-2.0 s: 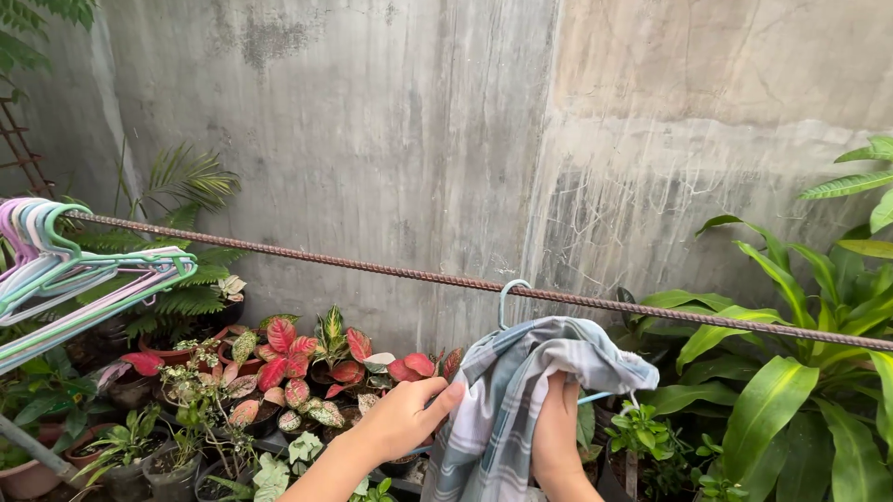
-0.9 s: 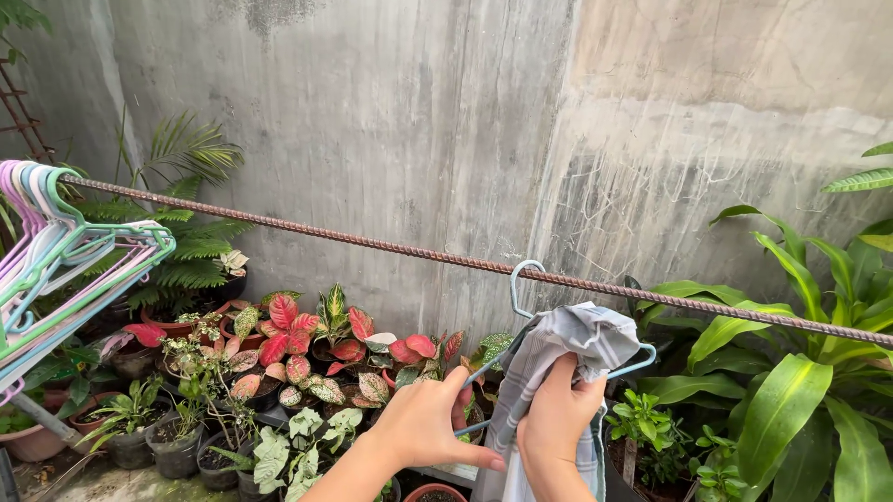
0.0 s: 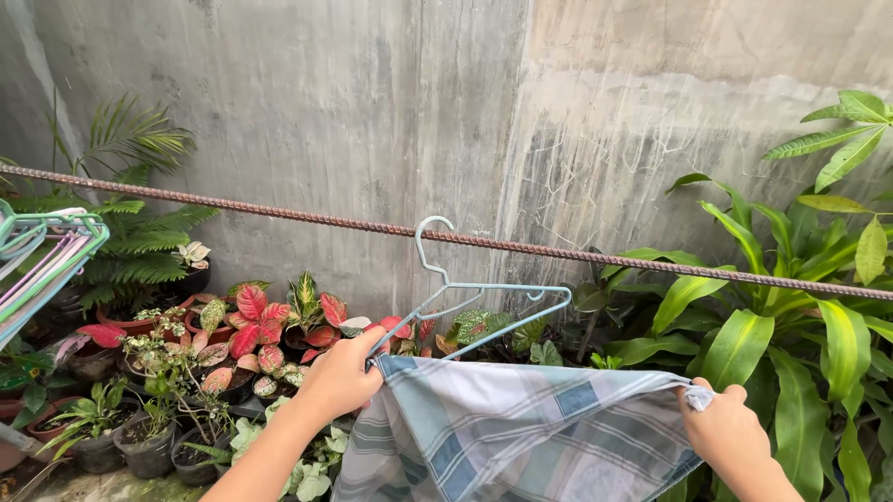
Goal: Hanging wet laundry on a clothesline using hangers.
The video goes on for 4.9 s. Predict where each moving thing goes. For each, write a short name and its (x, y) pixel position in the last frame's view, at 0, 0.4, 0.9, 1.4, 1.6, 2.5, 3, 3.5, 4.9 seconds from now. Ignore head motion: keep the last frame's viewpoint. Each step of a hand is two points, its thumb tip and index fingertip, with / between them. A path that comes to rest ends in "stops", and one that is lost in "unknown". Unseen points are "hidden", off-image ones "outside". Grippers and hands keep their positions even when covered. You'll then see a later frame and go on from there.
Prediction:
blue-gray plaid cloth: (509, 435) (489, 426) (438, 410) (407, 425) (412, 412) (504, 407) (488, 442) (560, 473) (453, 476)
light blue plastic hanger: (460, 310) (461, 321) (473, 324) (463, 327) (469, 322) (551, 373) (494, 284) (530, 300) (492, 309)
left hand: (376, 368)/(380, 353) (365, 361)/(383, 335) (381, 382)/(391, 363) (374, 365)/(393, 355) (374, 355)/(389, 336) (411, 378)/(436, 355) (386, 320)/(403, 308) (445, 359)/(489, 362) (536, 299)/(516, 273)
right hand: (674, 392)/(691, 384) (660, 369)/(640, 404) (481, 401)/(477, 351) (429, 426)/(438, 381) (442, 364)/(443, 358) (557, 265)/(562, 283) (550, 344)/(541, 326) (592, 267)/(578, 275) (542, 289)/(544, 300)

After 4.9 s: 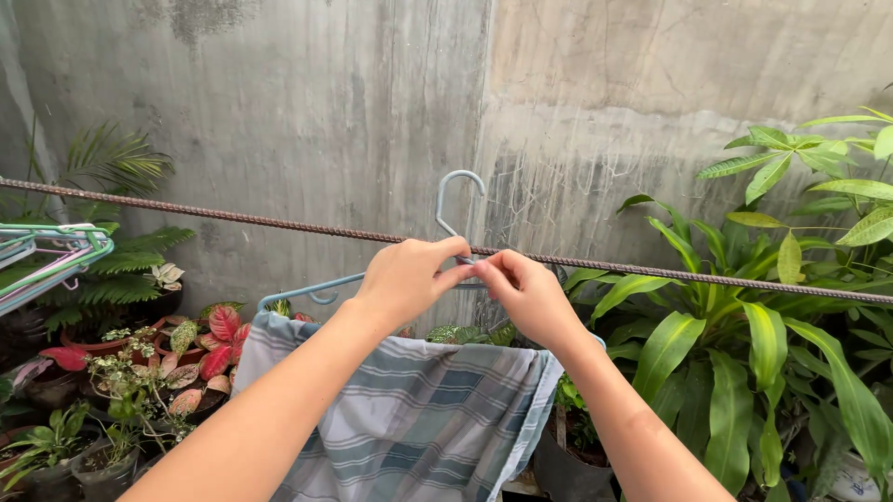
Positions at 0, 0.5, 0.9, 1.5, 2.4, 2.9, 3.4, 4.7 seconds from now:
blue-gray plaid cloth: (412, 418) (403, 421) (444, 445) (411, 476) (402, 428) (385, 432) (408, 456) (527, 460)
light blue plastic hanger: (444, 286) (423, 274) (439, 296) (439, 313) (426, 274) (440, 281) (440, 286) (575, 349)
left hand: (475, 274)/(462, 257) (443, 241)/(426, 239) (466, 273)/(450, 265) (438, 293)/(442, 290) (411, 250)/(414, 243) (464, 244)/(466, 237) (452, 253)/(452, 248) (591, 312)/(633, 240)
right hand: (483, 270)/(488, 282) (524, 359)/(532, 354) (528, 297)/(533, 308) (514, 366)/(508, 347) outside (550, 324)/(550, 294) (424, 368)/(431, 331) (599, 458)/(605, 419)

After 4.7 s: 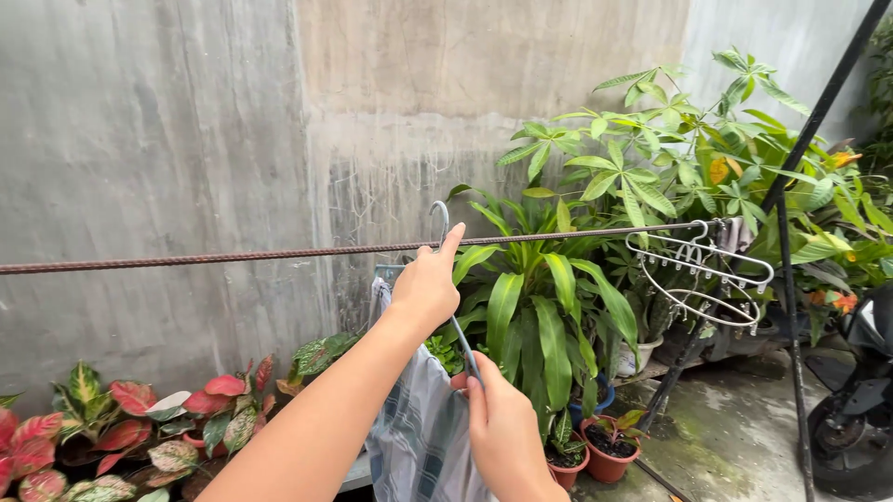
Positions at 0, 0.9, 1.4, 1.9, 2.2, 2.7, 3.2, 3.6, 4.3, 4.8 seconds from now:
blue-gray plaid cloth: (419, 418) (648, 336) (635, 339) (565, 322) (565, 322) (565, 322) hidden hidden hidden hidden
light blue plastic hanger: (440, 310) (638, 259) (634, 266) (618, 256) (618, 256) (618, 256) hidden hidden hidden hidden
left hand: (441, 285)/(460, 223) (601, 247)/(603, 213) (619, 239)/(611, 227) (592, 221)/(577, 205) (486, 201)/(462, 194) (237, 249)/(194, 246) outside outside outside outside
right hand: (472, 383)/(470, 356) (690, 288)/(679, 282) (670, 305)/(663, 295) (652, 272)/(653, 260) (562, 219)/(559, 215) (347, 234)/(339, 236) outside outside outside outside

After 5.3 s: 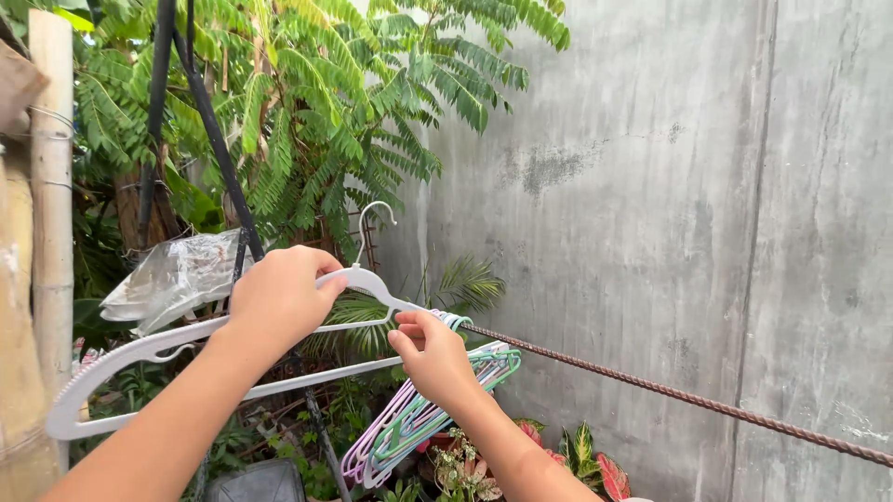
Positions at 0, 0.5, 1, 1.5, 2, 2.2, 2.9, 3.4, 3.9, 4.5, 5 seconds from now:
white hanger with metal hook: (328, 335) (452, 425) (621, 470) outside outside outside outside stops
left hand: (344, 279)/(337, 276) (454, 335)/(444, 333) (617, 401)/(607, 399) (679, 459)/(664, 447) (671, 489)/(660, 466) outside/(616, 480) outside outside outside outside outside
right hand: (394, 334)/(403, 314) (494, 368)/(508, 334) (656, 444)/(652, 422) (717, 488)/(708, 478) outside/(725, 465) outside/(748, 471) outside outside outside outside outside

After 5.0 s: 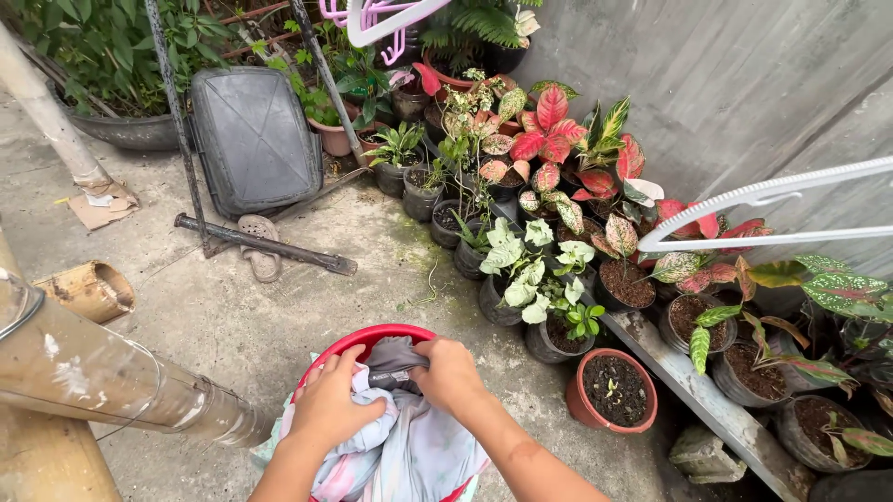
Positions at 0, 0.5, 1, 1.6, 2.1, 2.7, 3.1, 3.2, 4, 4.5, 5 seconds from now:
plain gray pillowcase: (395, 365) (381, 328) (436, 340) outside outside outside outside outside outside outside outside
left hand: (381, 409)/(358, 345) (383, 417)/(334, 332) (410, 375)/(366, 292) outside outside outside outside unknown
right hand: (413, 375)/(413, 357) (417, 341)/(415, 308) (534, 344)/(523, 280) outside outside outside outside outside outside outside outside

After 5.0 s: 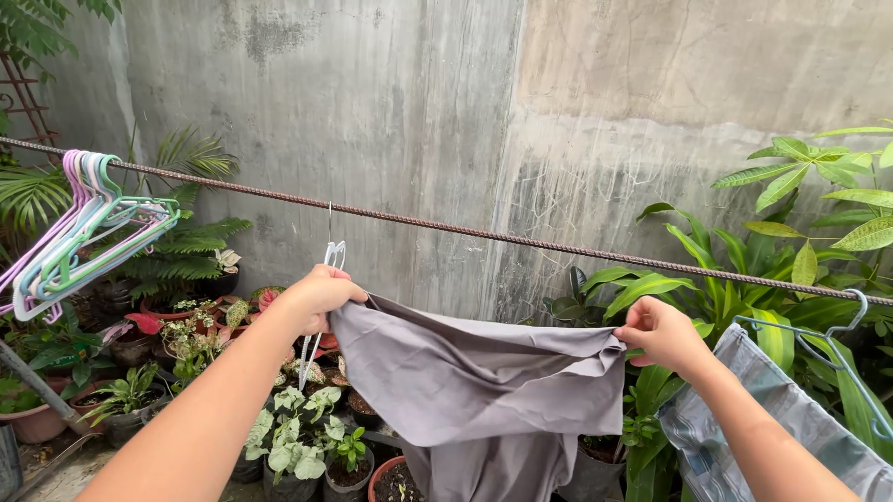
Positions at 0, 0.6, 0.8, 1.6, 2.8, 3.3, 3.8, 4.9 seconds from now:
plain gray pillowcase: (481, 397) (495, 393) (503, 404) (491, 399) (525, 344) (399, 335) (507, 442) (427, 387)
left hand: (363, 294)/(348, 279) (381, 298)/(380, 260) (367, 309)/(375, 264) (341, 275)/(349, 273) (598, 113)/(629, 102) unknown
right hand: (618, 332)/(628, 332) (624, 355)/(654, 334) (668, 352)/(663, 336) (691, 298)/(681, 298) outside outside (535, 313)/(538, 322) (554, 493)/(573, 494)

